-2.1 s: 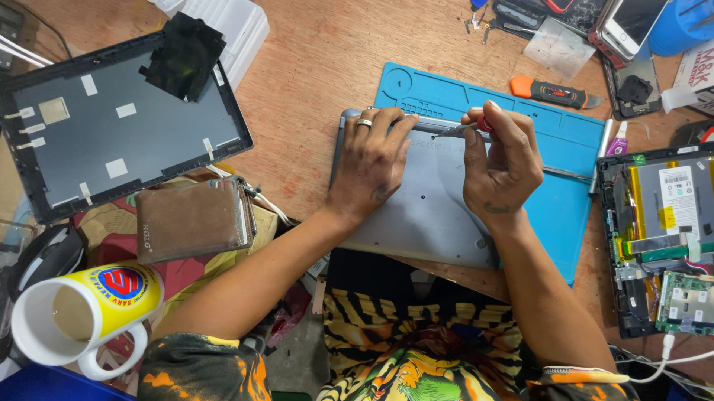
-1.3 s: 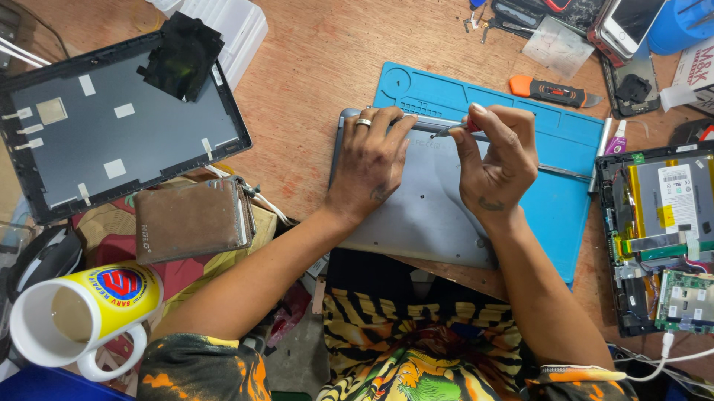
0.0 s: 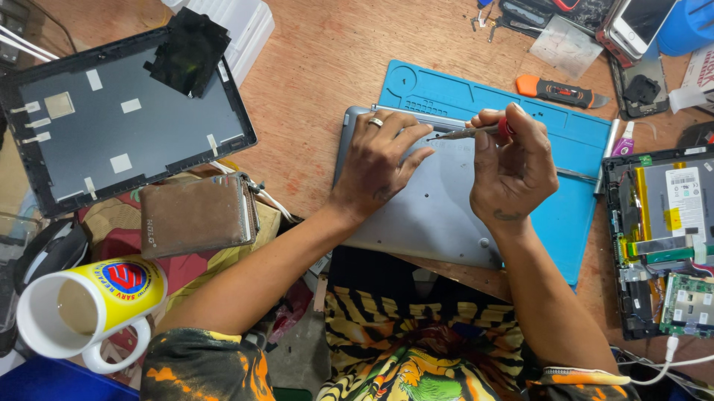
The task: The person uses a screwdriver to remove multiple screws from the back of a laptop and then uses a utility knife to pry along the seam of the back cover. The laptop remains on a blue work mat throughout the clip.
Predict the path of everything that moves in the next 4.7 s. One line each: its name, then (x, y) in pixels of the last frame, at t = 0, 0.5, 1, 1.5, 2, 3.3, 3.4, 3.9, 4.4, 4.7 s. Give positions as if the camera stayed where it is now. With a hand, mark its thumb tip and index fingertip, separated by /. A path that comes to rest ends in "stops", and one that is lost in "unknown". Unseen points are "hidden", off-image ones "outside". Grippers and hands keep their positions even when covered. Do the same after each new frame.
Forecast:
red-capped precision screwdriver: (482, 131) (522, 112) (562, 126) (563, 129) (556, 129) stops
left hand: (430, 152)/(429, 130) (402, 81)/(404, 77) (412, 76)/(420, 57) (420, 98)/(429, 79) (418, 97)/(428, 83) stops
right hand: (480, 134)/(512, 108) (523, 116)/(568, 89) (561, 126)/(593, 101) (555, 129)/(589, 105) (546, 129)/(578, 106) (554, 134)/(583, 104) (538, 137)/(577, 105) (555, 131)/(588, 105) (553, 132)/(581, 106) (552, 132)/(582, 105)

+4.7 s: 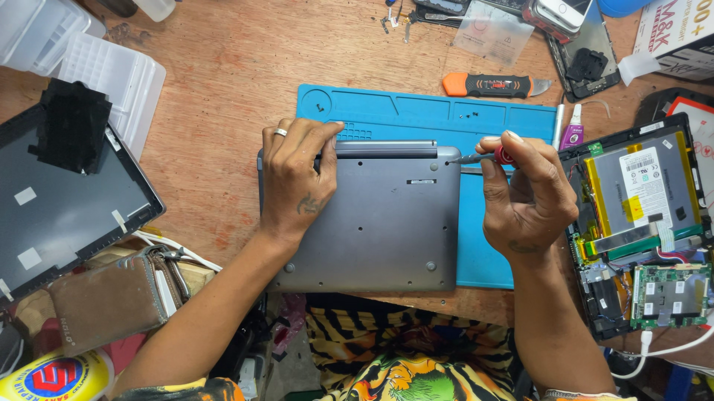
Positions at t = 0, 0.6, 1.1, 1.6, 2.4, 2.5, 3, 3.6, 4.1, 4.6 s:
right hand: (483, 159)/(504, 135) (481, 160)/(501, 136) (467, 166)/(494, 148) (487, 161)/(510, 132) (483, 165)/(510, 140) (482, 166)/(506, 141) (480, 164)/(503, 141) (480, 164)/(503, 141) (470, 161)/(497, 138) (476, 164)/(501, 136)

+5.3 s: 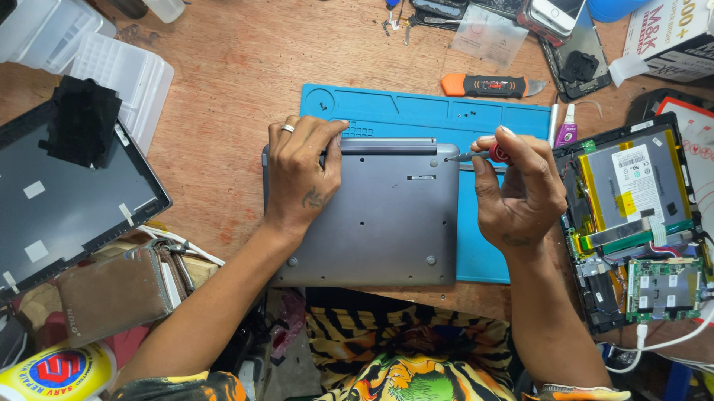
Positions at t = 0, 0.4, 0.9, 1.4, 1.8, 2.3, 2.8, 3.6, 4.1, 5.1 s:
red-capped precision screwdriver: (482, 154) (482, 154) (482, 153) (479, 152) (476, 152) (480, 152) (484, 147) (506, 153) (482, 162) (523, 200)
left hand: (337, 136)/(344, 126) (337, 136)/(344, 126) (338, 137)/(345, 127) (338, 137)/(345, 127) (338, 138)/(345, 126) (338, 137)/(345, 127) (338, 137)/(345, 127) (362, 149)/(361, 134) (406, 190)/(398, 188) (374, 174)/(375, 152)
right hand: (475, 157)/(499, 130) (475, 158)/(498, 131) (477, 158)/(499, 129) (467, 161)/(495, 128) (464, 164)/(495, 133) (469, 153)/(499, 125) (475, 153)/(505, 120) (502, 158)/(549, 132) (486, 163)/(534, 136) (524, 207)/(564, 193)

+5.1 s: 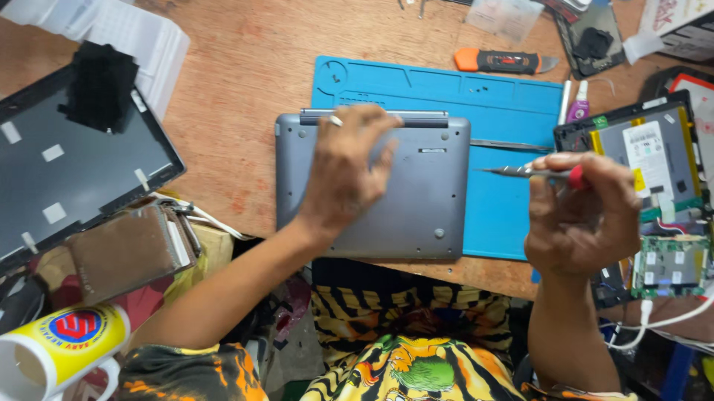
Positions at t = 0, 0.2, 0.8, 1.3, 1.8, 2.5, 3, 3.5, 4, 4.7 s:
red-capped precision screwdriver: (540, 174) (530, 204) (497, 209) (497, 206) (395, 126) (272, 111) (271, 115) (268, 117) (268, 117) (261, 117)
left hand: (391, 147)/(394, 124) (435, 211)/(435, 169) (427, 209)/(429, 158) (367, 138)/(390, 121) (244, 99)/(259, 80) (265, 105)/(280, 113) stops
right hand: (540, 181)/(582, 165) (529, 209)/(570, 193) (492, 210)/(519, 199) (491, 206)/(517, 195) (393, 131)/(408, 93) (278, 113)/(255, 79) (280, 115)/(251, 77) (278, 113)/(254, 81) (271, 123)/(246, 90) (273, 124)/(243, 85)

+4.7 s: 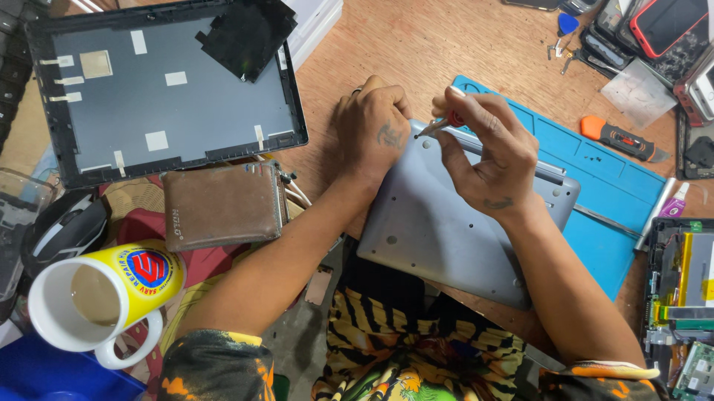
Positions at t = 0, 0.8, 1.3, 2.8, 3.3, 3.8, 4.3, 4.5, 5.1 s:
red-capped precision screwdriver: (440, 125) (438, 126) (440, 129) (445, 124) (443, 124) (443, 125) (447, 124) (446, 124) (456, 120)
right hand: (438, 133)/(450, 91) (428, 133)/(445, 95) (428, 132)/(443, 98) (447, 126)/(462, 89) (443, 126)/(454, 89) (428, 138)/(453, 96) (443, 128)/(460, 89) (436, 133)/(461, 93) (445, 130)/(472, 89)

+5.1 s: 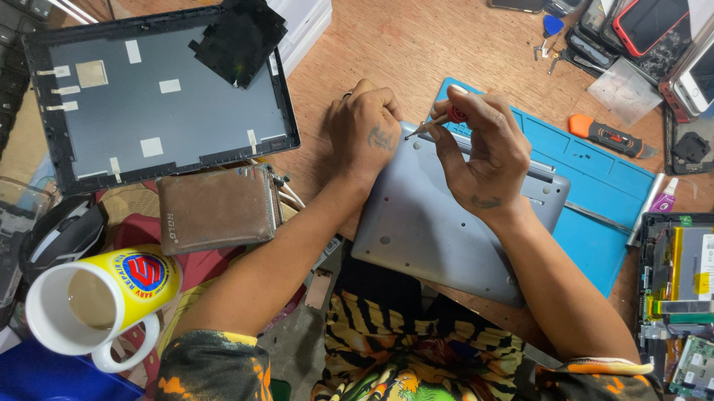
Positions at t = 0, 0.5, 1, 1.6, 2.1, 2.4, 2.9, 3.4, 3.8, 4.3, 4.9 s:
red-capped precision screwdriver: (438, 120) (500, 89) (603, 58) (562, 80) (392, 189) (388, 191) (383, 200) (391, 202) (393, 205) (393, 198) (383, 201)
left hand: (383, 109)/(393, 121) (446, 127)/(439, 109) (456, 93)/(453, 91) (373, 118)/(386, 103) (377, 134)/(386, 117) (378, 134)/(387, 119) (382, 131)/(392, 119) (385, 133)/(394, 122) (385, 132)/(394, 121) (387, 130)/(393, 119) (380, 130)/(385, 116)
right hand: (430, 130)/(451, 89) (488, 92)/(542, 42) (590, 68)/(679, 16) (549, 89)/(625, 33) (392, 191)/(386, 162) (387, 193)/(382, 168) (373, 210)/(372, 186) (387, 203)/(389, 177) (384, 206)/(390, 179) (394, 202)/(394, 179) (384, 199)/(383, 177)

